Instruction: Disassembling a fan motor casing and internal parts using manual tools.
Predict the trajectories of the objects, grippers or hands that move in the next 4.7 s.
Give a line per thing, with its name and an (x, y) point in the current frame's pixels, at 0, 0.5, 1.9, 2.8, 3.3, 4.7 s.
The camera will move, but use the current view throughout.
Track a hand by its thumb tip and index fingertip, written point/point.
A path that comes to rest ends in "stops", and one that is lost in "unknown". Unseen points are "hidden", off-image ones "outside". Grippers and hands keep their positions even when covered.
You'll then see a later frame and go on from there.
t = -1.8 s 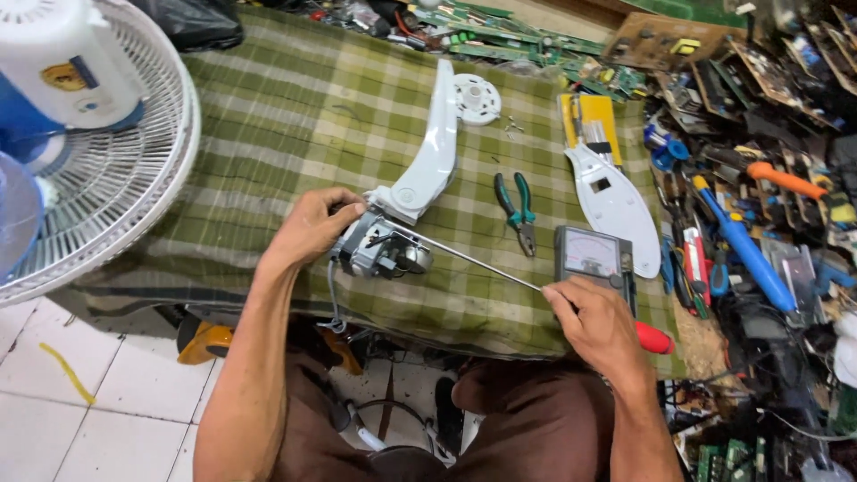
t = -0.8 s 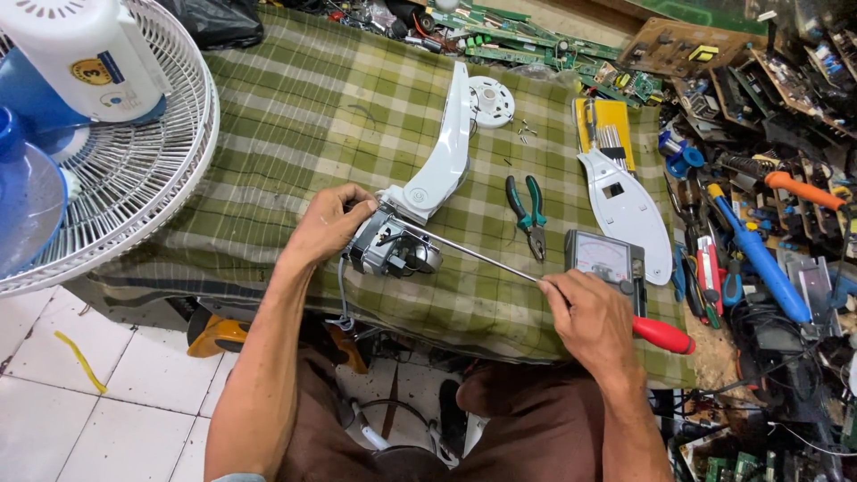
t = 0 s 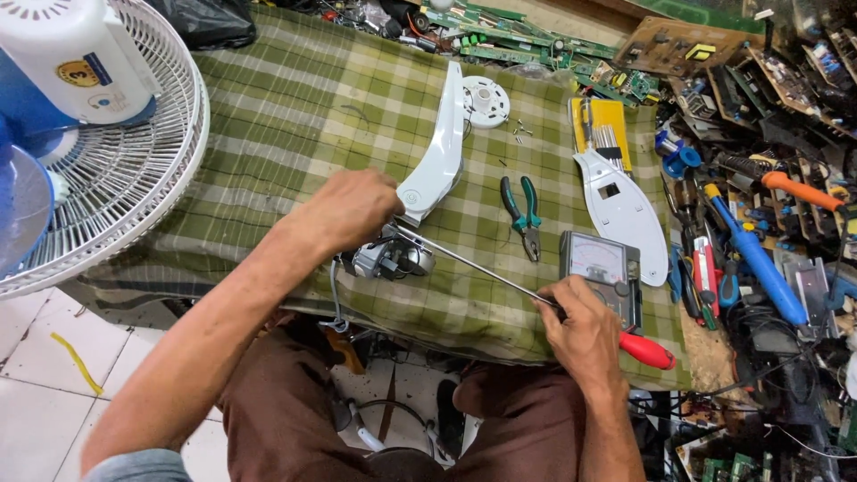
long red-handled screwdriver: (541, 299) (583, 307) (619, 274) (618, 266) (630, 263) (528, 319)
fan motor with white plastic neck: (408, 209) (402, 241) (418, 174) (418, 174) (418, 174) (418, 184)
teal-handled pliers: (524, 220) (524, 220) (524, 220) (524, 220) (533, 212) (531, 188)
left hand: (379, 217)/(380, 226) (448, 194)/(437, 210) (510, 130)/(516, 129) (522, 190)/(546, 177) (523, 204)/(529, 195) (393, 253)/(368, 218)
right hand: (537, 303)/(540, 298) (581, 311)/(588, 312) (627, 322)/(632, 324) (627, 320)/(633, 322) (630, 317)/(637, 318) (531, 327)/(530, 316)

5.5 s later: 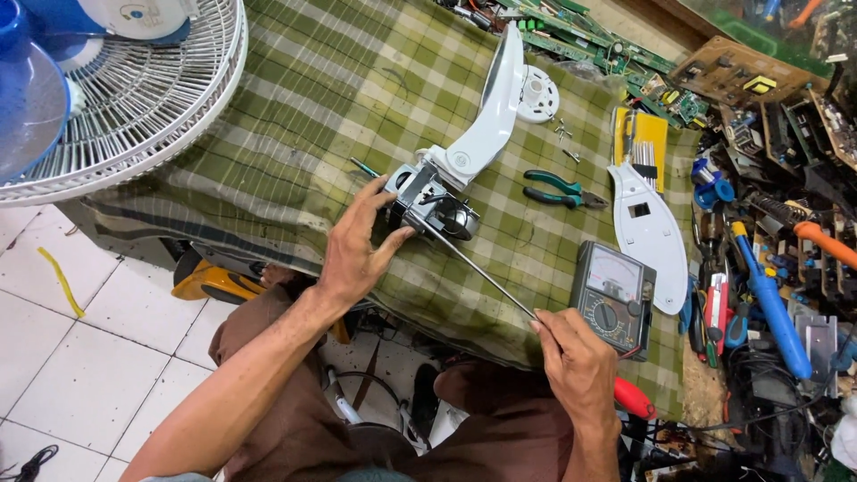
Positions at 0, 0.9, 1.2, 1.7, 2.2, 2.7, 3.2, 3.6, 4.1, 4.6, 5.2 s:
long red-handled screwdriver: (536, 319) (538, 316) (538, 316) (545, 305) (553, 306) (557, 309) (553, 313) (549, 313) (553, 318) (554, 326) (561, 320)
left hand: (411, 229)/(394, 194) (411, 223)/(393, 194) (410, 220)/(394, 195) (382, 206)/(393, 194) (386, 204)/(393, 194) (386, 199)/(394, 196) (384, 198)/(390, 197) (385, 202)/(391, 197) (380, 194)/(384, 189) (401, 222)/(414, 219) (396, 215)/(407, 211)
right hand: (534, 324)/(536, 312) (536, 319)/(540, 310) (540, 322)/(537, 309) (541, 307)/(540, 304) (535, 303)/(547, 297) (532, 296)/(531, 298) (523, 297)/(530, 296) (514, 299)/(519, 296) (515, 295)/(519, 294) (521, 298)/(523, 300) (543, 306)/(547, 305)

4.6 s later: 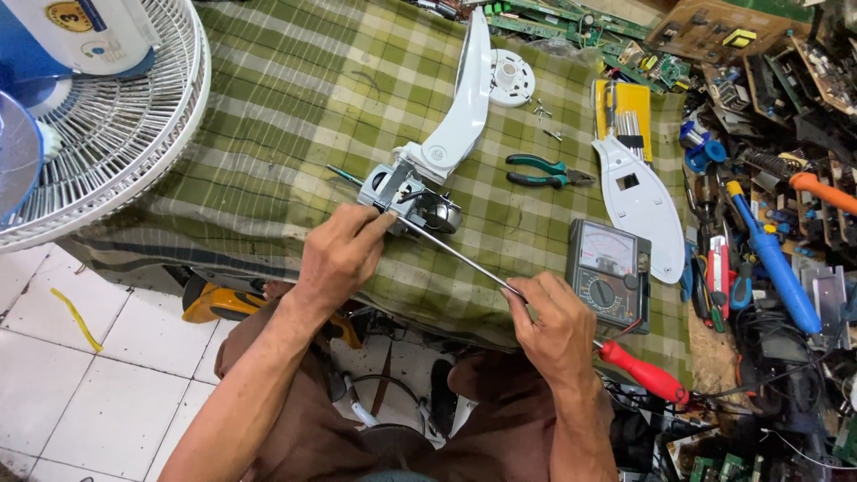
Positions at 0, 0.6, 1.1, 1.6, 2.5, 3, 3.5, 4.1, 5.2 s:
long red-handled screwdriver: (544, 311) (551, 304) (565, 302) (599, 301) (821, 400) (837, 402) (745, 384) (512, 275) (501, 316)
left hand: (380, 224)/(392, 221) (375, 219)/(387, 213) (376, 217)/(382, 209) (377, 219)/(385, 209) (527, 184)/(520, 190) (554, 129)/(560, 123) (417, 129)/(419, 126) (380, 212)/(368, 175) (381, 240)/(360, 231)
right hand: (508, 287)/(510, 288) (532, 292)/(536, 290) (551, 287)/(549, 289) (585, 296)/(584, 292) (755, 404)/(772, 392) (784, 410)/(804, 387) (641, 376)/(635, 365) (516, 385)/(527, 357) (576, 388)/(578, 356)

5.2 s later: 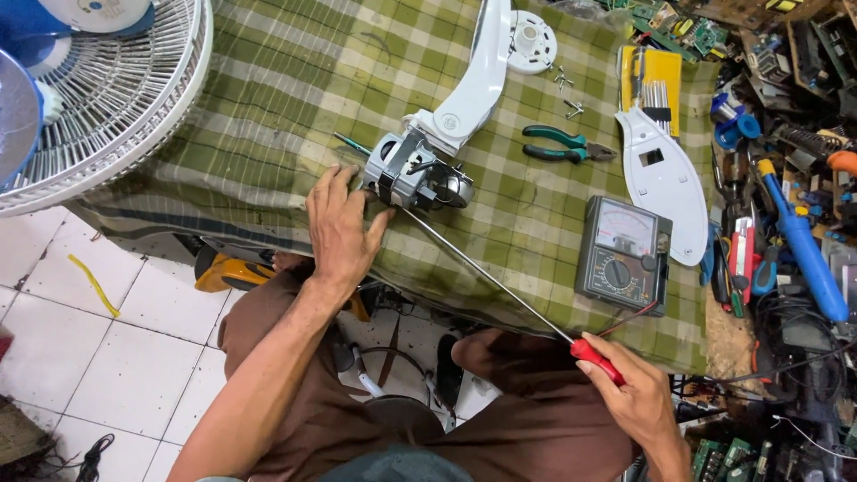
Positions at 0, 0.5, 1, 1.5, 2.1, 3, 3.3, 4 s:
long red-handled screwdriver: (509, 293) (507, 293) (513, 282) (512, 277) (524, 277) (534, 285) (538, 283) (545, 286)
left hand: (388, 212)/(367, 202) (390, 209)/(367, 203) (387, 206)/(367, 206) (373, 206)/(370, 205) (378, 198)/(373, 200) (368, 200)/(370, 198) (375, 198)/(371, 199) (375, 197)/(370, 199)
right hand: (583, 369)/(587, 336) (579, 364)/(579, 334) (586, 344)/(597, 321) (587, 337)/(592, 314) (581, 312)/(581, 311) (561, 305)/(578, 307) (560, 299)/(566, 299) (556, 298)/(561, 294)

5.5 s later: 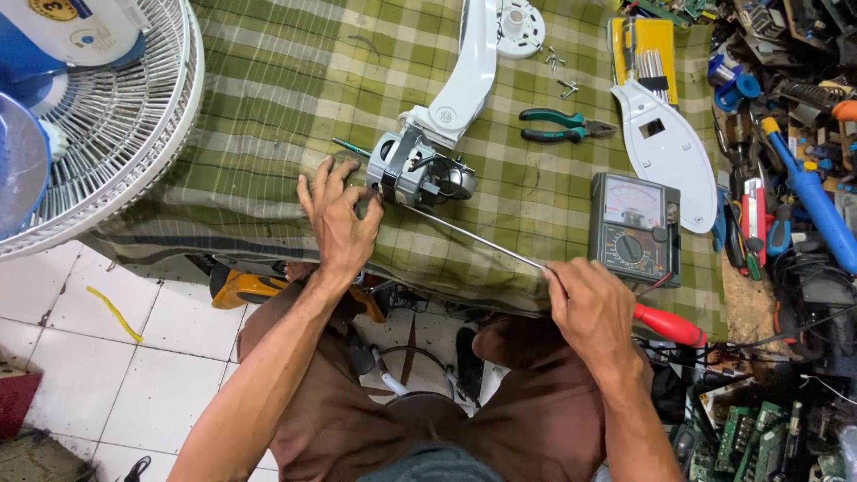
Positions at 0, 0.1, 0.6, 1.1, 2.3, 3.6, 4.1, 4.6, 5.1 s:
long red-handled screwdriver: (556, 274) (555, 279) (561, 287) (581, 297) (626, 320) (729, 259) (725, 247) stops
fan motor with white plastic neck: (435, 127) (434, 127) (436, 129) (436, 129) (436, 129) (436, 129) (434, 129) (439, 119) (459, 102)
left hand: (377, 200)/(372, 200) (377, 200)/(371, 199) (369, 216)/(371, 220) (409, 232)/(409, 234) (447, 234)/(461, 233) (485, 35)/(493, 25) (361, 148)/(357, 144) (365, 163)/(373, 165) (360, 155)/(335, 114)
right hand: (546, 274)/(549, 273) (541, 280)/(549, 273) (546, 282)/(552, 284) (577, 294)/(580, 298) (629, 319)/(633, 316) (735, 283)/(736, 285) (492, 197)/(509, 147) (385, 204)/(375, 131) (492, 194)/(536, 74)

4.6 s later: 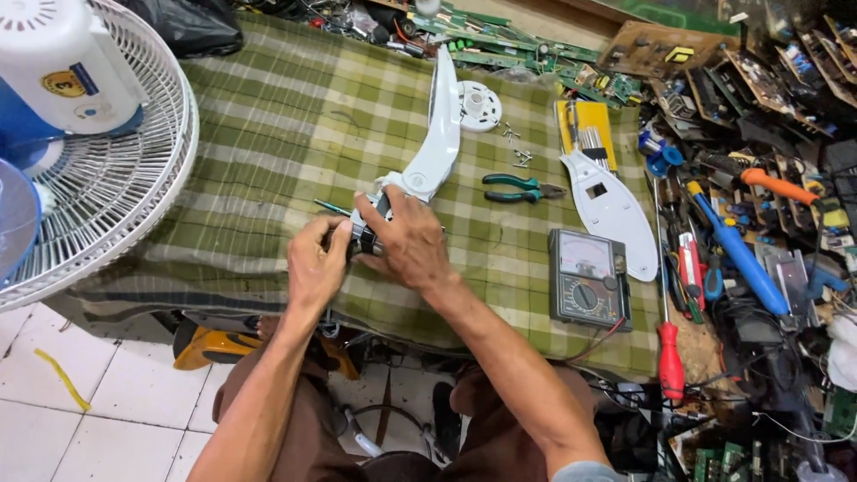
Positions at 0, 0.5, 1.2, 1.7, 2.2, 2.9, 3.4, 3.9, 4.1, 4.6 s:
long red-handled screwdriver: (664, 295) (664, 295) (664, 295) (664, 295) (664, 295) (666, 294) (698, 312) (507, 368) (511, 365) (498, 360)
fan motor with white plastic neck: (412, 185) (429, 173) (449, 213) (406, 230) (403, 221) (417, 222) stops
left hand: (346, 224)/(353, 225) (343, 218)/(322, 184) (361, 248)/(359, 201) (326, 272)/(320, 230) (327, 270)/(320, 223) (439, 210)/(430, 199) (434, 205)/(432, 202) (442, 210)/(440, 186) (441, 209)/(432, 203) (441, 211)/(440, 178)
right hand: (364, 260)/(356, 196) (459, 252)/(491, 154) (572, 176)/(518, 169) (477, 188)/(461, 196) (475, 182)/(472, 182) (660, 362)/(680, 354) (686, 434)/(706, 413) outside/(559, 451) (557, 477)/(556, 447) (532, 465)/(536, 437)

